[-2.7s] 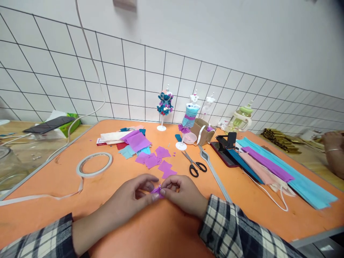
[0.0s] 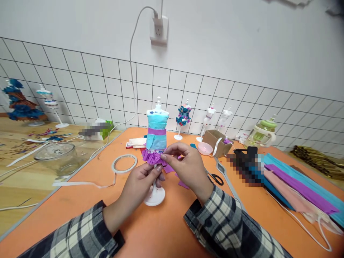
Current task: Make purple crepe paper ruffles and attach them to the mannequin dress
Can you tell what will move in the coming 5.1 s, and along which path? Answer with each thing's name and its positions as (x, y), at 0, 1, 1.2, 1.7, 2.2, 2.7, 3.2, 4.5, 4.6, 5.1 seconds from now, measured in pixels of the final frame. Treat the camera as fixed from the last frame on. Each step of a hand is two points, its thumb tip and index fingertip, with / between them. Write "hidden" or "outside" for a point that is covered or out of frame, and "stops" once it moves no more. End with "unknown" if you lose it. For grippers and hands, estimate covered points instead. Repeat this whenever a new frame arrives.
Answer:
mini mannequin with light blue and purple dress: (156, 142) (158, 142) (158, 143) (162, 144) (161, 143) (158, 142) (182, 133) (205, 143) stops
purple crepe paper square: (185, 181) (185, 181) (185, 181) (185, 181) (185, 181) (185, 181) (185, 181) (169, 188) (175, 216) (175, 216)
left hand: (165, 166)/(163, 175) (164, 167)/(161, 176) (165, 168)/(161, 177) (166, 171)/(161, 184) (163, 169)/(165, 175) (161, 165)/(162, 171) (191, 149)/(191, 152) (133, 164)/(120, 166) (131, 173)/(122, 171) (133, 168)/(128, 173)
right hand: (163, 154)/(165, 156) (163, 154)/(166, 155) (163, 155)/(165, 156) (164, 155)/(173, 151) (171, 152)/(171, 149) (174, 184)/(163, 179) (186, 212)/(182, 212) (184, 196)/(174, 193) (179, 180)/(173, 174) (169, 182)/(169, 173)

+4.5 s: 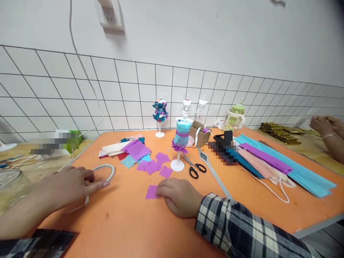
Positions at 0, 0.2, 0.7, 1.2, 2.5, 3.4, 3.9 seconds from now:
white tape roll: (101, 175) (101, 176) (105, 176) (114, 174) (124, 172) (142, 186) (143, 187)
purple crepe paper square: (153, 192) (161, 201) stops
purple crepe paper square: (166, 172) (159, 171) hidden hidden hidden (174, 177) (174, 177)
purple crepe paper square: (142, 166) (142, 166) (142, 166) (147, 186) (140, 173) stops
left hand: (106, 178)/(91, 184) (106, 188)/(94, 188) (109, 181)/(102, 189) (125, 187)/(130, 181) (117, 166)/(116, 183) (147, 199)/(146, 171) (140, 201)/(143, 175)
right hand: (168, 197)/(157, 196) (162, 181)/(154, 176) (151, 186)/(151, 176) (160, 187)/(158, 185) (162, 179)/(159, 175) (149, 201)/(151, 191) (150, 201)/(148, 198)

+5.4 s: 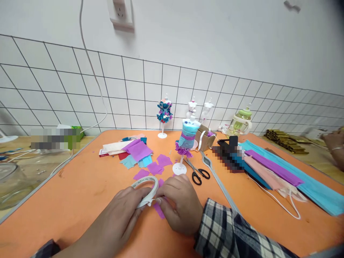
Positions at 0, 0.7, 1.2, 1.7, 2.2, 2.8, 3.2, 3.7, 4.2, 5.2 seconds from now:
white tape roll: (144, 192) (128, 173) (102, 164) (101, 169) (99, 170) (95, 173) stops
left hand: (142, 208)/(152, 190) (119, 177)/(125, 172) (103, 164)/(104, 162) (109, 168)/(108, 169) (105, 171)/(107, 170) (147, 216)/(156, 215) (157, 212)/(156, 208) (157, 215)/(157, 212) (157, 209)/(157, 207) (158, 209)/(157, 213)
right hand: (159, 199)/(157, 200) (169, 188)/(166, 192) (201, 167)/(199, 167) (204, 169)/(201, 170) (207, 165)/(202, 158) (167, 216)/(165, 215) (164, 209)/(162, 213) (164, 208)/(163, 212) stops

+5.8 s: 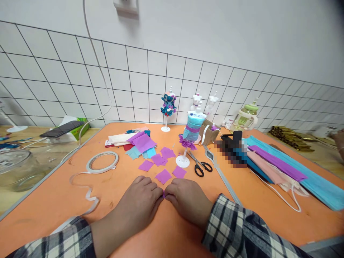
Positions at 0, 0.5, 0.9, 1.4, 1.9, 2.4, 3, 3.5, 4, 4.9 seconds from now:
purple crepe paper square: (164, 194) (165, 195) (165, 196) (162, 197) (160, 203) (164, 202) (166, 199) (164, 197) (165, 198) hidden
purple crepe paper square: (163, 176) (163, 176) (163, 176) (163, 176) (163, 176) (163, 176) (163, 176) (163, 176) (163, 176) (168, 185)
left hand: (161, 196)/(160, 201) (161, 196)/(160, 200) (161, 195)/(158, 200) (156, 179)/(163, 175) (157, 192)/(162, 189) (165, 198)/(165, 203) (164, 198)/(163, 204) (163, 196)/(164, 201) (163, 197)/(164, 202) (162, 195)/(162, 202)

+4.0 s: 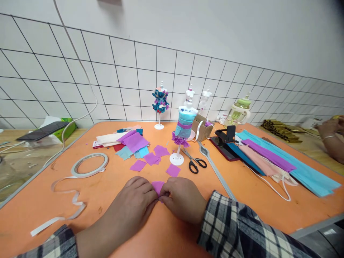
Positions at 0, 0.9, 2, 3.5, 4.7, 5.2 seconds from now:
purple crepe paper square: (157, 186) (157, 187) (156, 190) (160, 193) (159, 193) (158, 195)
left hand: (156, 198)/(157, 203) (155, 196)/(155, 203) (151, 193)/(154, 199) (153, 197)/(154, 201) (150, 195)/(160, 191) (156, 194)/(157, 200)
right hand: (160, 197)/(163, 198) (163, 196)/(162, 199) (161, 193)/(164, 198) (162, 192)/(165, 194) (164, 190)/(165, 193) (162, 194)/(162, 193)

